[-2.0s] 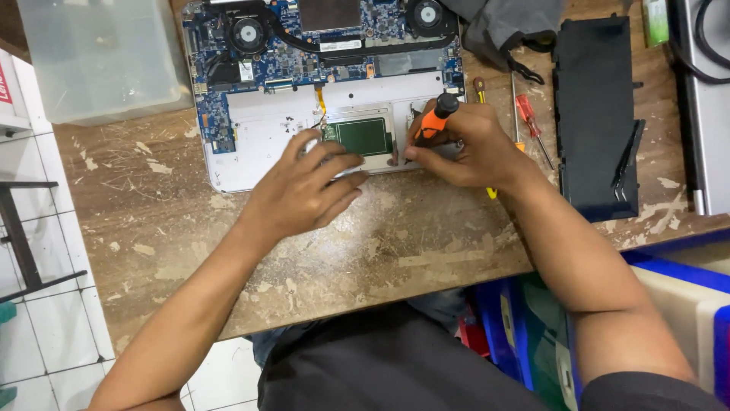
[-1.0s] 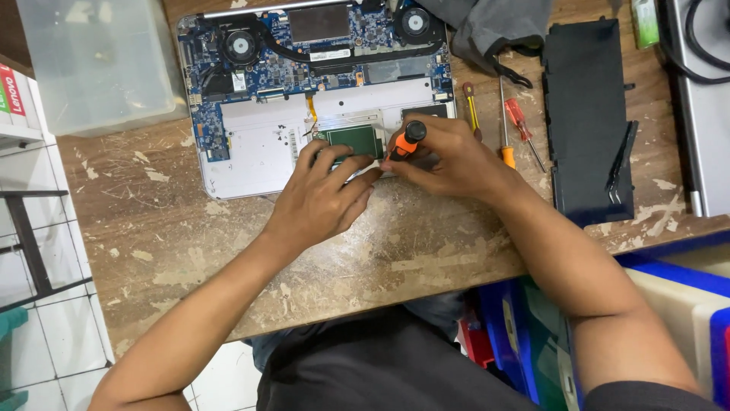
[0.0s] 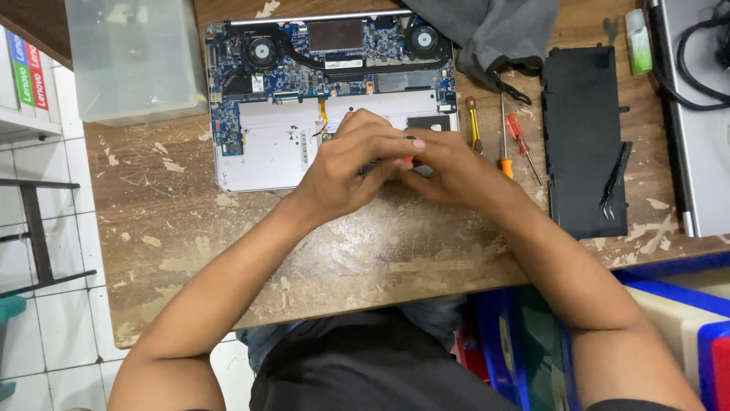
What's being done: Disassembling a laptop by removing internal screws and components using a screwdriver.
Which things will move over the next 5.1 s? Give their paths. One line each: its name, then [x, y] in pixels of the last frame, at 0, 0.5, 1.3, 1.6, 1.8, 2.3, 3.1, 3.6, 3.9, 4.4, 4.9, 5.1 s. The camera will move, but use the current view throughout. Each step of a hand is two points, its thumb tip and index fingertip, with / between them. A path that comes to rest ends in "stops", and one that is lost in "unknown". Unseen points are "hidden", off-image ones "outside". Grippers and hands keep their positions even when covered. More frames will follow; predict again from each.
orange and black precision screwdriver: [408, 161] [407, 164] [405, 161] [402, 162] [403, 163] [400, 164] [404, 162] [406, 152] [405, 157] [397, 161] [396, 155] [394, 150]
left hand: [411, 164]/[424, 145] [425, 173]/[431, 159] [430, 176]/[422, 159] [420, 170]/[407, 158] [425, 177]/[413, 158] [424, 169]/[416, 157] [388, 154]/[423, 155] [406, 155]/[430, 141] [420, 165]/[423, 142] [422, 170]/[414, 152] [422, 175]/[417, 151] [411, 154]/[420, 142]
right hand: [396, 170]/[395, 162] [402, 170]/[410, 165] [390, 169]/[413, 163] [388, 175]/[398, 169] [398, 177]/[407, 160] [392, 176]/[414, 163] [397, 189]/[402, 172] [387, 176]/[388, 160] [388, 174]/[399, 150] [391, 174]/[400, 157] [388, 166]/[405, 154] [396, 162]/[393, 152]

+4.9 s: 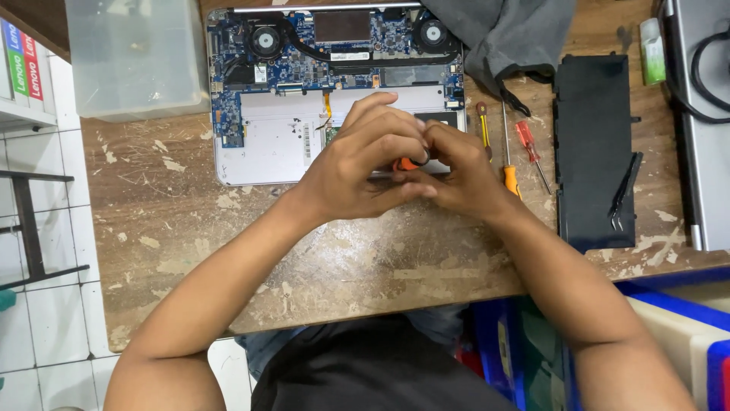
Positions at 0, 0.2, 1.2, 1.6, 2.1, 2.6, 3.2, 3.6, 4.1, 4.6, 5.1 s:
left hand: [434, 185]/[430, 160] [424, 163]/[434, 151] [427, 166]/[427, 154] [428, 167]/[427, 155] [425, 164]/[429, 151] [423, 164]/[422, 156] [429, 175]/[425, 152] [423, 168]/[421, 155] [429, 176]/[429, 155] [428, 170]/[420, 149] [428, 173]/[418, 147]
right hand: [397, 173]/[414, 162] [405, 170]/[403, 159] [398, 174]/[403, 154] [397, 176]/[404, 161] [396, 175]/[401, 155] [404, 168]/[406, 151] [405, 166]/[408, 151] [403, 168]/[409, 153] [401, 176]/[407, 154] [401, 169]/[404, 148] [400, 169]/[399, 153]

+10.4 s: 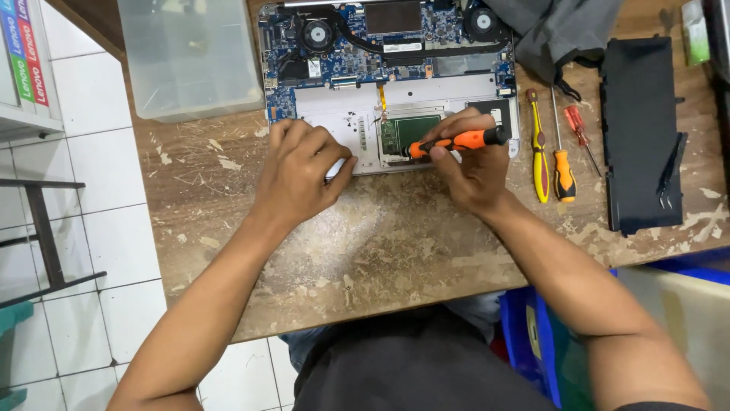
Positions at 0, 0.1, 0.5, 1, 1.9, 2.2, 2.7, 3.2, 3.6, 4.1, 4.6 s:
orange and black precision screwdriver: [456, 142] [463, 138] [465, 140] [467, 136] [455, 138] [451, 138] [438, 139] [437, 145] [440, 143] [440, 146] [447, 149]
left hand: [351, 158]/[343, 160] [350, 157]/[342, 160] [347, 150]/[343, 152] [391, 179]/[389, 169] [397, 172]/[403, 168] [400, 174]/[404, 167] [401, 166]/[412, 145] [397, 180]/[393, 174] [398, 186]/[391, 173] [396, 187]/[399, 173] [352, 162]/[352, 147]
right hand: [436, 145]/[446, 135] [443, 139]/[450, 133] [448, 142]/[454, 139] [447, 139]/[454, 133] [433, 146]/[444, 136] [427, 146]/[439, 138] [414, 151]/[418, 144] [421, 161]/[443, 121] [423, 159]/[444, 122] [423, 161]/[447, 128] [424, 166]/[465, 124]

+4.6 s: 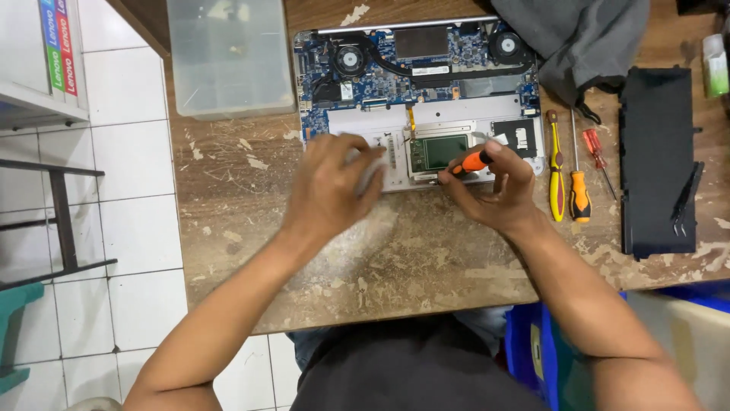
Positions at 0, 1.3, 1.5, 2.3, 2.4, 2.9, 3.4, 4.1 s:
orange and black precision screwdriver: [470, 163] [319, 175] [320, 184] [317, 207] [319, 210] [326, 221] [315, 218] [303, 222]
translucent plastic screw organizer box with hinged lid: [230, 48] [228, 128] [234, 177] [248, 228] [247, 230] [248, 245] [263, 219] [239, 229]
left hand: [377, 169]/[379, 155] [312, 174]/[235, 141] [312, 224]/[240, 189] [285, 295]/[182, 258] [279, 297]/[179, 267] [160, 236]/[128, 198] [159, 147]/[163, 155] [238, 291]/[243, 263]
right hand: [446, 178]/[491, 140] [304, 182]/[320, 127] [304, 193]/[314, 136] [301, 207]/[294, 161] [305, 206]/[296, 162] [306, 210]/[303, 159] [301, 211]/[299, 213] [286, 240]/[290, 214]

